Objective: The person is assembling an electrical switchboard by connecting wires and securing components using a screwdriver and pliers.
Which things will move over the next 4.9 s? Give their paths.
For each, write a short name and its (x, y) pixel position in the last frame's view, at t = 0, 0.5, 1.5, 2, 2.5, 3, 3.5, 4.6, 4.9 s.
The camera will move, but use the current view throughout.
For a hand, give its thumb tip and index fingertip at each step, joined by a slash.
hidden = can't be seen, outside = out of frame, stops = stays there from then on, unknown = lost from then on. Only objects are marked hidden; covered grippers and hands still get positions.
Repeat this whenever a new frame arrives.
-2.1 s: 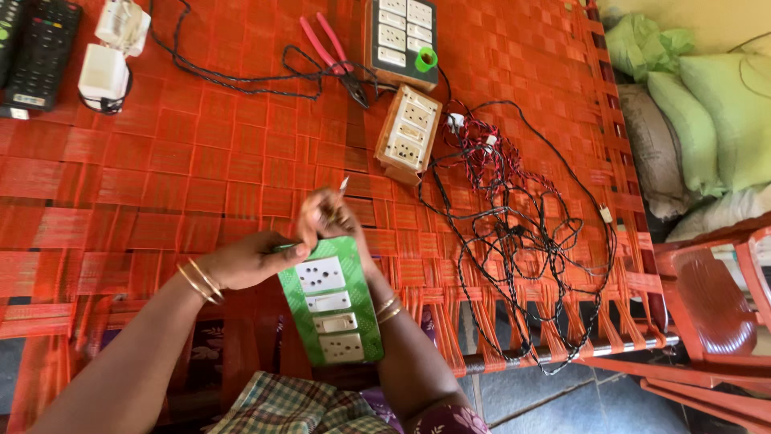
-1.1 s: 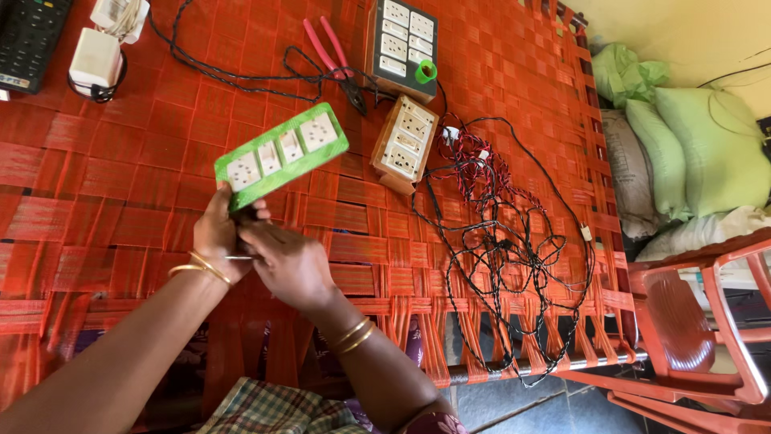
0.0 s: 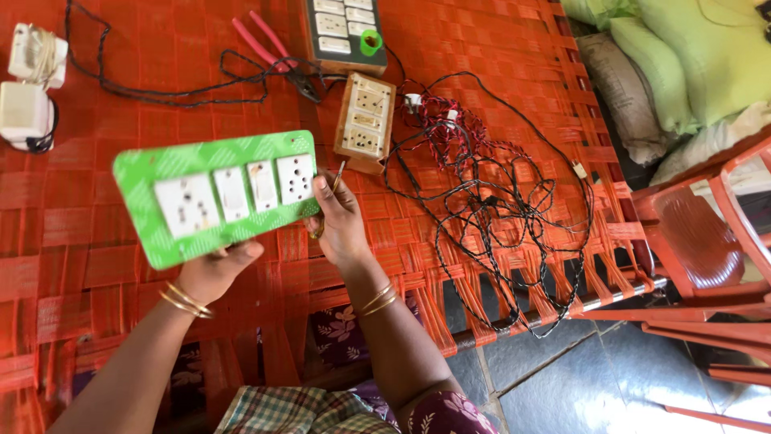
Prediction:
green switchboard panel with white sockets: (227, 195) (194, 197) (212, 218) (226, 224) (227, 228) (242, 235) (235, 218) (148, 191) (155, 194)
yellow-handled screwdriver: (328, 199) (330, 189) (361, 184) (346, 199) (351, 188) (339, 201) (334, 206) (294, 213) (283, 215)
left hand: (261, 247)/(253, 240) (242, 231)/(223, 195) (258, 249)/(247, 214) (271, 252)/(260, 222) (270, 253)/(262, 228) (268, 257)/(264, 231) (264, 255)/(261, 231) (206, 203)/(196, 185) (211, 209)/(203, 191)
right hand: (323, 179)/(306, 178) (325, 189)/(350, 145) (359, 175)/(346, 158) (316, 192)/(320, 172) (328, 187)/(324, 174) (310, 192)/(313, 178) (302, 195)/(308, 182) (268, 209)/(273, 202) (260, 212)/(263, 203)

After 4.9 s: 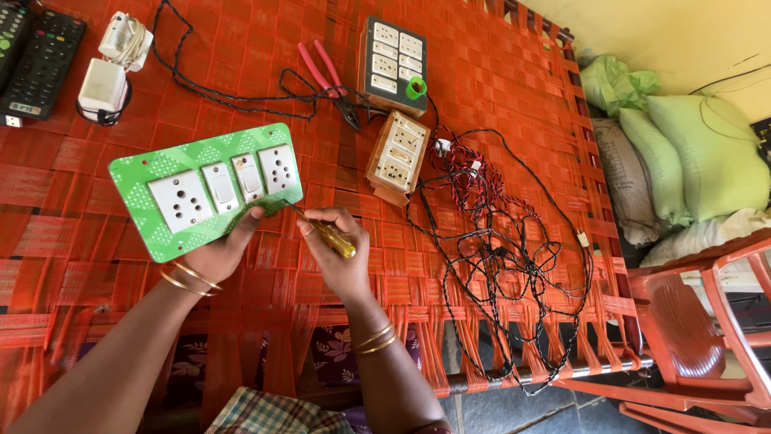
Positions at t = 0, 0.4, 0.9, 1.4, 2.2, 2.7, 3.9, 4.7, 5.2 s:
green switchboard panel with white sockets: (211, 189) (217, 195) (217, 195) (244, 185) (257, 201) (277, 210) (205, 185) (227, 195) (234, 201)
yellow-handled screwdriver: (324, 231) (324, 232) (315, 242) (349, 231) (275, 271) (278, 260) (270, 245) (258, 253) (284, 248)
left hand: (259, 213)/(254, 194) (262, 219)/(258, 199) (255, 215)/(245, 195) (273, 223)/(275, 210) (280, 230)/(273, 238) (277, 253)/(275, 249) (209, 189)/(246, 202) (238, 202)/(271, 207) (249, 201)/(279, 215)
right hand: (304, 225)/(308, 216) (305, 227)/(306, 218) (288, 238)/(288, 219) (329, 221)/(320, 228) (256, 272)/(258, 251) (249, 268)/(255, 251) (262, 242)/(262, 231) (263, 245)/(261, 229) (285, 248)/(284, 238)

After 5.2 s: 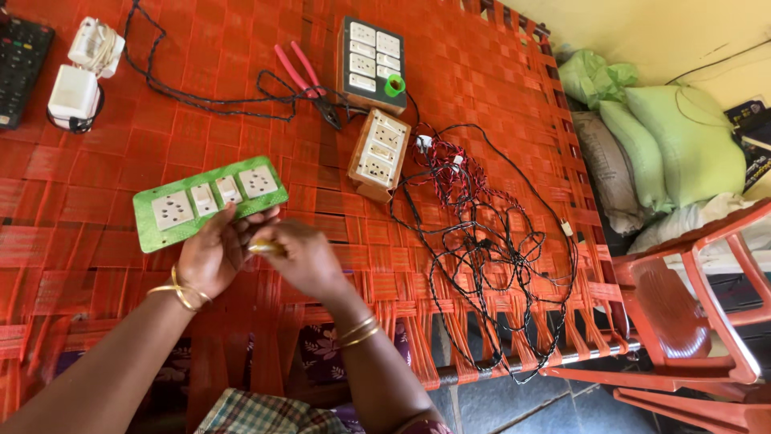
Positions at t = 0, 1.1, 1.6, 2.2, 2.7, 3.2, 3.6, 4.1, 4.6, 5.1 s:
green switchboard panel with white sockets: (211, 201) (213, 209) (220, 229) (221, 230) (223, 228) (225, 231) (227, 229) (228, 232) (228, 191) (225, 195)
yellow-handled screwdriver: (264, 247) (339, 204) (337, 208) (314, 220) (312, 218) (313, 219) (344, 212) (336, 206) (322, 210) (315, 210)
left hand: (227, 201)/(258, 214) (246, 192)/(218, 158) (258, 206)/(251, 195) (263, 205)/(255, 202) (266, 210)/(258, 205) (267, 217)/(263, 211) (267, 212)/(262, 207) (293, 221)/(266, 214) (273, 215)/(269, 210) (273, 222)/(265, 212)
right hand: (265, 247)/(264, 237) (318, 204)/(320, 200) (315, 203)/(319, 198) (293, 214)/(297, 208) (292, 213)/(296, 208) (301, 214)/(310, 218) (314, 202)/(317, 204) (311, 203)/(313, 205) (298, 208)/(299, 209) (292, 215)/(288, 211)

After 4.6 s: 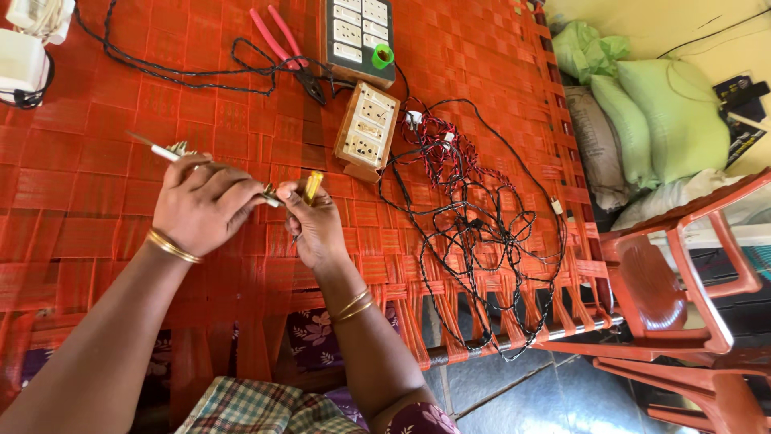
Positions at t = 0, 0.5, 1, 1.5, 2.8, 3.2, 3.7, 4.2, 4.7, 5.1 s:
yellow-handled screwdriver: (311, 190) (304, 190) (302, 194) (300, 195) (301, 195) (316, 194) (330, 189) (324, 189) (309, 192) (309, 192)
right hand: (285, 188)/(286, 189) (279, 196)/(275, 191) (276, 198)/(273, 195) (277, 200)/(273, 195) (291, 206)/(275, 203) (307, 193)/(305, 198) (317, 178)/(315, 193) (311, 183)/(310, 194) (306, 186)/(298, 200) (307, 186)/(293, 195)

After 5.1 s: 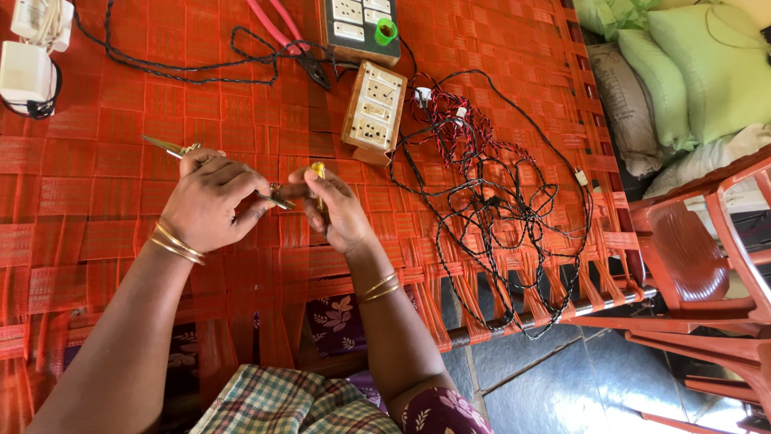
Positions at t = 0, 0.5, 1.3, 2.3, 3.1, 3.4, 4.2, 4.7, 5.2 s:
green switchboard panel with white sockets: (218, 172) (220, 172) (218, 155) (273, 205) (211, 152) (219, 157) (242, 155) stops
yellow-handled screwdriver: (318, 181) (336, 176) (333, 140) (335, 148) (324, 154) (305, 171) (291, 169) stops
left hand: (268, 200)/(258, 194) (272, 200)/(258, 191) (167, 132)/(141, 119) (262, 187)/(250, 148) (192, 144)/(157, 92) (204, 152)/(178, 100) (222, 161)/(211, 119) (225, 165)/(215, 121) (224, 166)/(217, 124)
right hand: (315, 175)/(302, 185) (321, 165)/(319, 183) (351, 157)/(351, 147) (346, 165)/(348, 146) (321, 173)/(329, 141) (304, 181)/(311, 161) (300, 186)/(296, 167) stops

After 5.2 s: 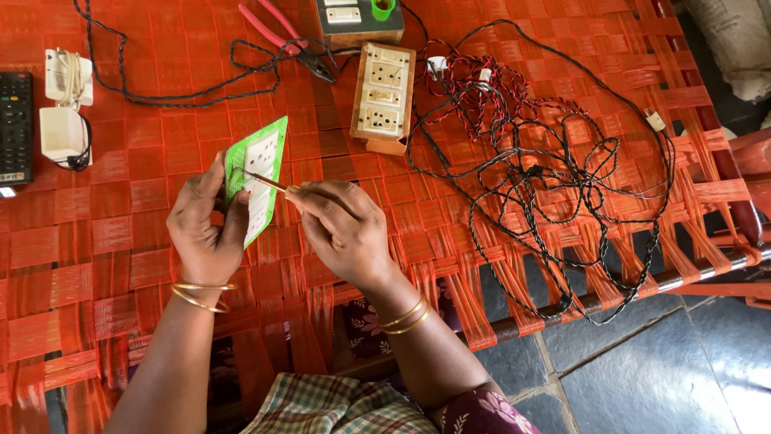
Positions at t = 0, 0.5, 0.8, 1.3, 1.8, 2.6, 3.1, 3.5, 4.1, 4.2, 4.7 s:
left hand: (242, 193)/(221, 157) (242, 193)/(221, 158) (244, 194)/(224, 159) (243, 192)/(225, 159) (243, 194)/(227, 160) (246, 195)/(231, 160) (250, 196)/(238, 162) (249, 196)/(236, 161) (249, 197)/(239, 161) (249, 198)/(238, 160) (255, 200)/(248, 164)

